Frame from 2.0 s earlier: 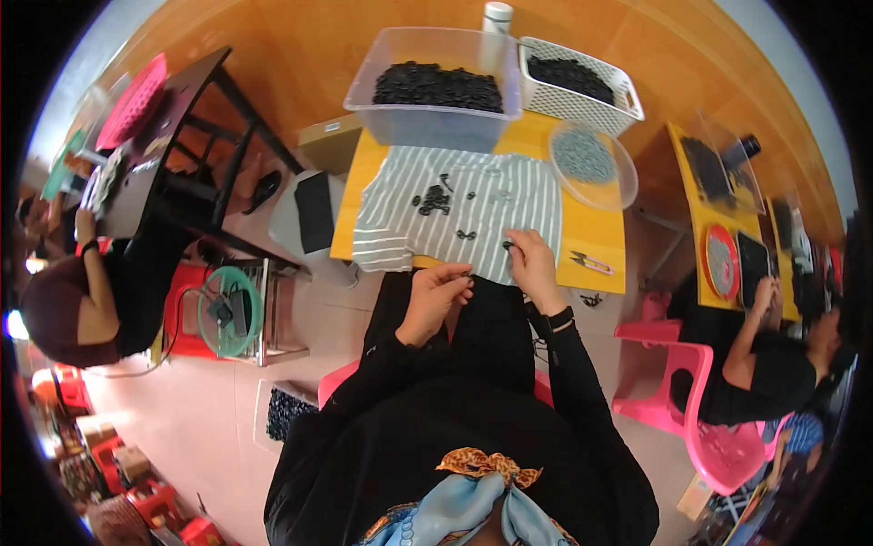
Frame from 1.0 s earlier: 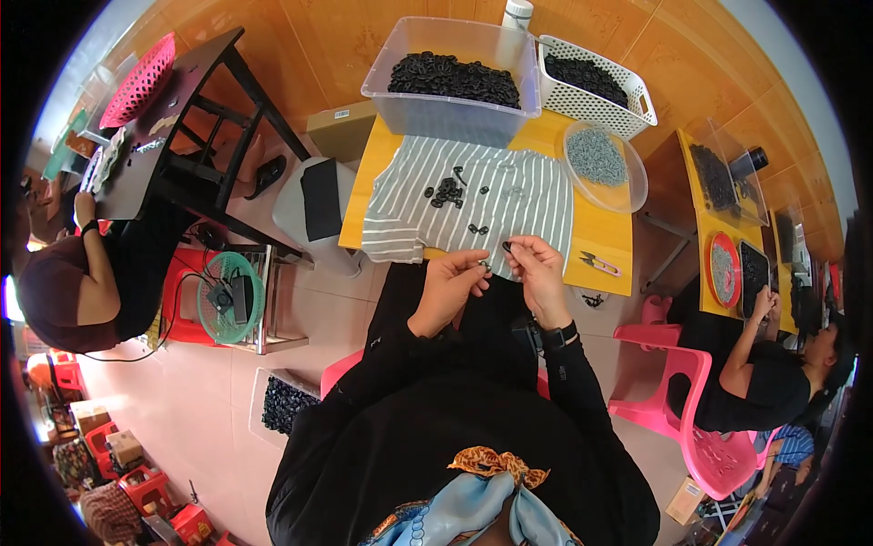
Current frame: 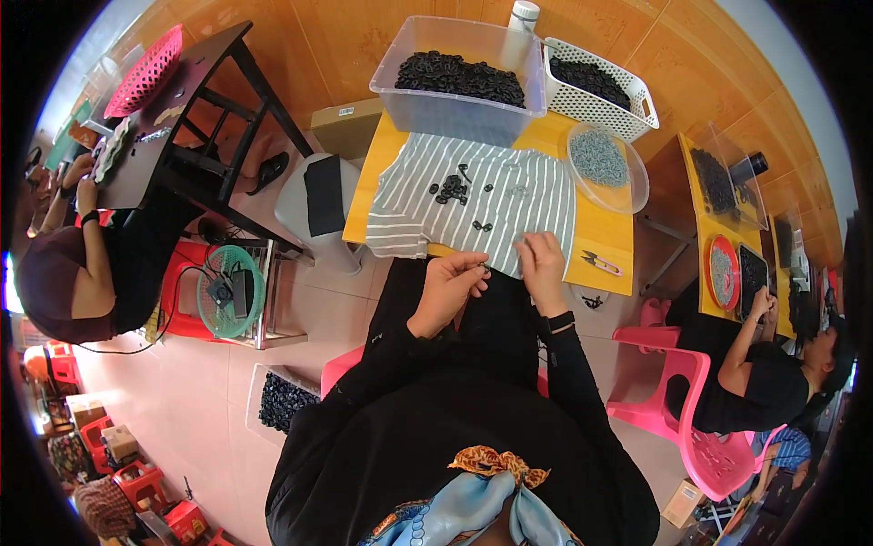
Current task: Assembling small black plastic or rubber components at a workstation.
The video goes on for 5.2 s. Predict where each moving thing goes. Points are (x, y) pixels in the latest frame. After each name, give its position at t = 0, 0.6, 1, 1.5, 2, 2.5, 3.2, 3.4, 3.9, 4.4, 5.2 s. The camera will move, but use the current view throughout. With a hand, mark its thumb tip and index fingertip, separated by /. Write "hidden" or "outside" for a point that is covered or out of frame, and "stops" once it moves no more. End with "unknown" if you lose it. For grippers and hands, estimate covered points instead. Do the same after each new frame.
black oval plastic cap: hidden (522, 252) (491, 260) (488, 261) (485, 264) (489, 273) (485, 277) hidden hidden hidden hidden
left hand: (481, 269)/(488, 256) (481, 272)/(488, 259) (482, 274)/(489, 257) (480, 273)/(488, 257) (479, 272)/(486, 255) (481, 281)/(487, 263) (477, 286)/(482, 272) (467, 283)/(471, 270) (449, 277)/(455, 267) (447, 275)/(452, 265) (456, 267)/(461, 262)
right hand: (524, 245)/(525, 241) (524, 254)/(526, 248) (499, 259)/(495, 254) (494, 263)/(490, 259) (490, 276)/(487, 257) (496, 282)/(493, 262) (494, 284)/(488, 275) (570, 188)/(566, 175) (497, 209)/(493, 205) (472, 208)/(473, 204) (519, 198)/(517, 197)

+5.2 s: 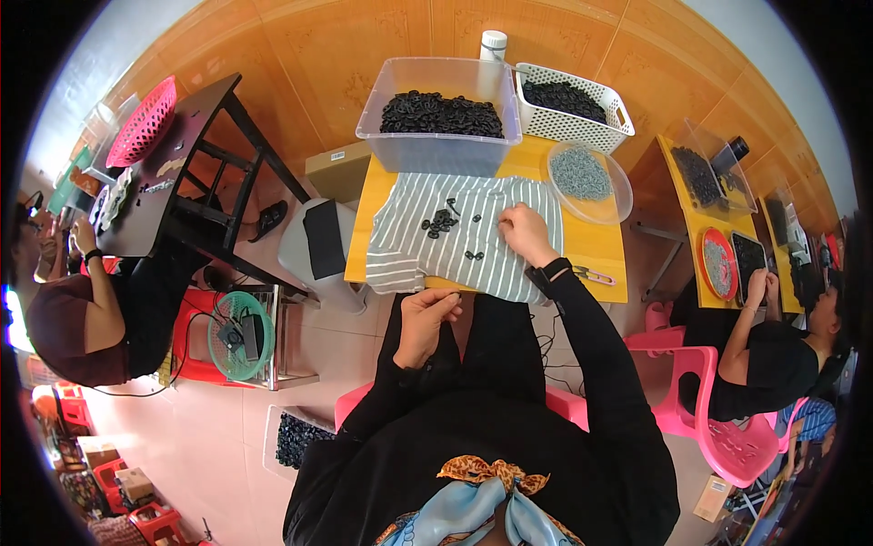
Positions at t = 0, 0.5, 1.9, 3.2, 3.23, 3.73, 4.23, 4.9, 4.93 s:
small black plastic insert: hidden hidden (476, 294) (463, 296) (460, 296) (436, 296) (451, 298) (469, 300) (469, 300)
left hand: (453, 296)/(458, 290) (454, 294)/(462, 288) (471, 293)/(478, 290) (458, 298)/(461, 284) (456, 297)/(458, 283) (433, 298)/(434, 286) (447, 296)/(450, 284) (463, 299)/(466, 288) (463, 300)/(466, 288)
right hand: (507, 224)/(505, 223) (503, 222)/(504, 221) (484, 285)/(485, 280) (475, 280)/(471, 270) (476, 271)/(472, 263) (455, 225)/(448, 217) (516, 252)/(510, 250) (511, 267)/(510, 260) (511, 267)/(509, 261)

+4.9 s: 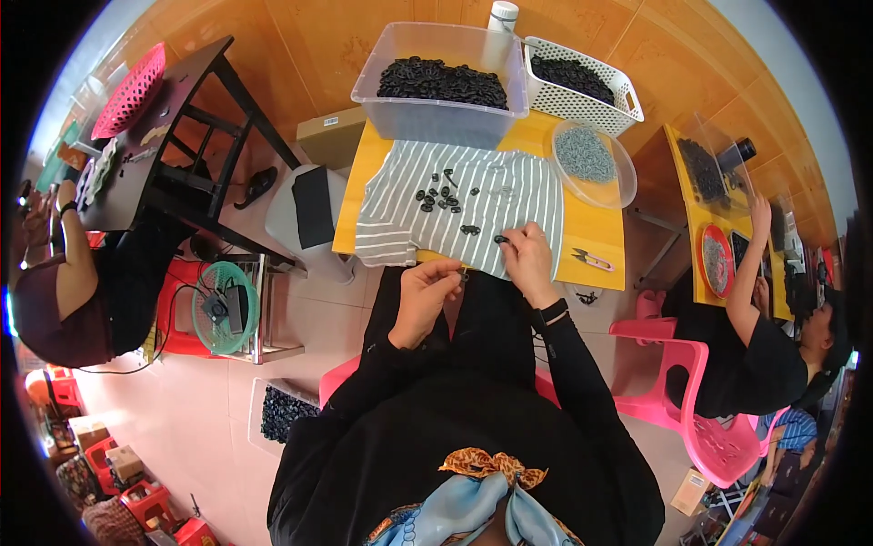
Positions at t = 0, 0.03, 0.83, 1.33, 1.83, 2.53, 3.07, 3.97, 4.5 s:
black oval plastic cap: (501, 239) (501, 240) (493, 244) (476, 263) (470, 269) (481, 280) (501, 255) hidden hidden
left hand: (456, 276)/(460, 265) (457, 277)/(461, 265) (456, 275)/(460, 264) (465, 280)/(470, 262) (464, 276)/(470, 261) (475, 288)/(479, 272) (462, 287)/(464, 268) (433, 281)/(435, 268) (443, 280)/(446, 271)
right hand: (508, 244)/(507, 238) (507, 244)/(506, 238) (493, 247)/(498, 245) (484, 262)/(477, 257) (477, 273)/(473, 263) (487, 289)/(485, 271) (514, 254)/(509, 246) (436, 205)/(430, 201) (466, 238)/(465, 237)

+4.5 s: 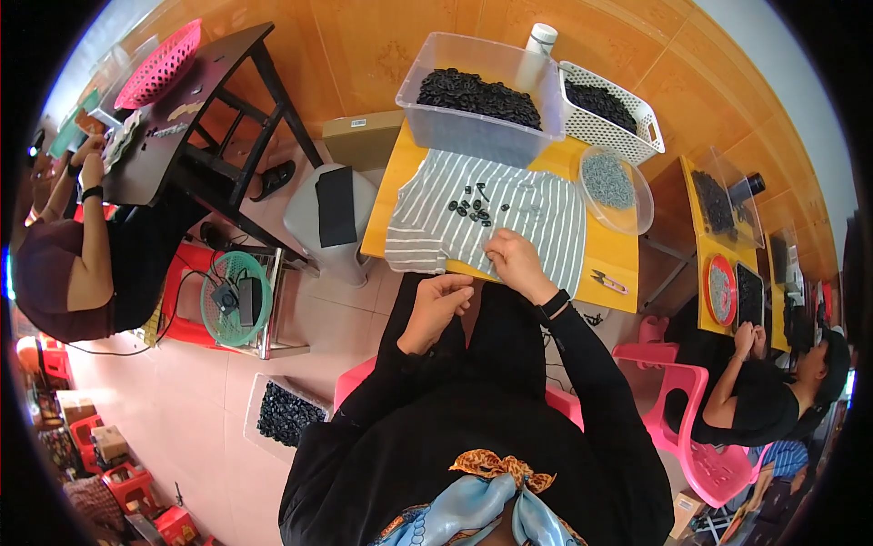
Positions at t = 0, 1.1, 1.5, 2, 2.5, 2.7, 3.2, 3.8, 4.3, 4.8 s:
small black plastic insert: hidden hidden (475, 261) hidden hidden hidden hidden (504, 274) (498, 276) (476, 275)
left hand: (469, 291)/(472, 282) (497, 285)/(501, 278) (473, 263)/(476, 260) (452, 248)/(453, 246) (465, 255)/(463, 251) (467, 253)/(468, 249) (492, 259)/(499, 250) (497, 276)/(504, 256) (491, 277)/(494, 257) (474, 277)/(477, 260)
right hand: (493, 252)/(492, 251) (506, 282)/(505, 277) (520, 236)/(523, 236) (509, 217)/(508, 216) (520, 218)/(518, 217) (522, 218)/(520, 217) (519, 262)/(513, 257) (513, 269)/(511, 257) (518, 271)/(517, 257) (495, 260)/(496, 254)

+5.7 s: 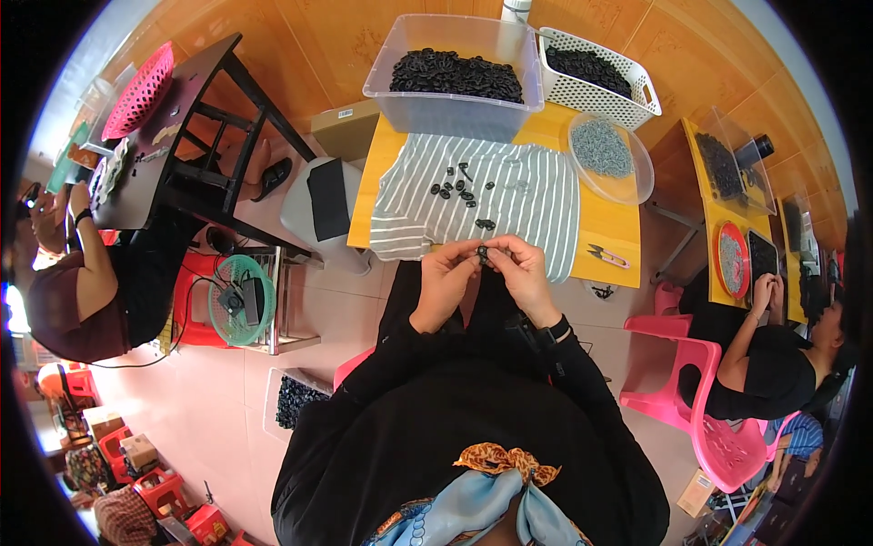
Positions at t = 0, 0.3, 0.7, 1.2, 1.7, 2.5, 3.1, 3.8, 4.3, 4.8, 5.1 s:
left hand: (477, 260)/(482, 242) (476, 257)/(480, 241) (481, 267)/(486, 251) (486, 274)/(489, 257) (390, 315)/(452, 244) (381, 514)/(534, 502) (398, 511)/(505, 479) (410, 498)/(473, 437) (383, 507)/(408, 437) (348, 531)/(317, 473) (352, 538)/(308, 480)
right hand: (491, 250)/(486, 245) (487, 264)/(485, 244) (495, 271)/(492, 251) (499, 272)/(495, 259) (559, 145)/(555, 133) (536, 243)/(532, 240) stops

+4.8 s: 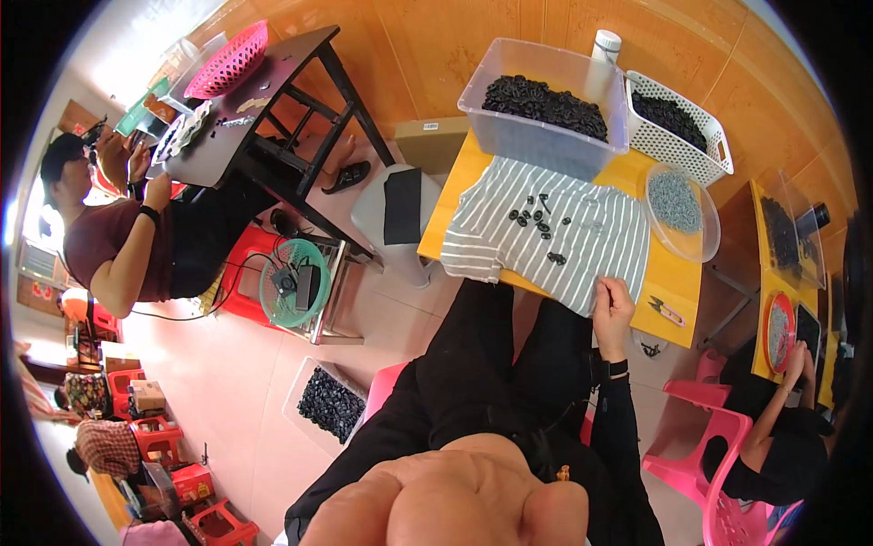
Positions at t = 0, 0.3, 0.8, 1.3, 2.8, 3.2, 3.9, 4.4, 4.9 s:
black rectangular sheet: (402, 206) (402, 206) (402, 206) (402, 206) (404, 208) (381, 212) (472, 268) (511, 298) (519, 227)
left hand: (380, 530)/(396, 453) (384, 538)/(385, 460) outside/(339, 457) (420, 209)/(478, 197) (402, 219)/(383, 213) (360, 218)/(356, 216) (470, 323)/(463, 277) (437, 273)/(481, 276) (464, 229)/(473, 216)
right hand: (605, 284)/(603, 282) (604, 283)/(602, 281) (604, 283)/(602, 280) (601, 284)/(600, 282) (609, 292)/(607, 286) (607, 288)/(606, 283) (533, 309)/(534, 281) (567, 313)/(567, 292) (568, 242)/(568, 233)

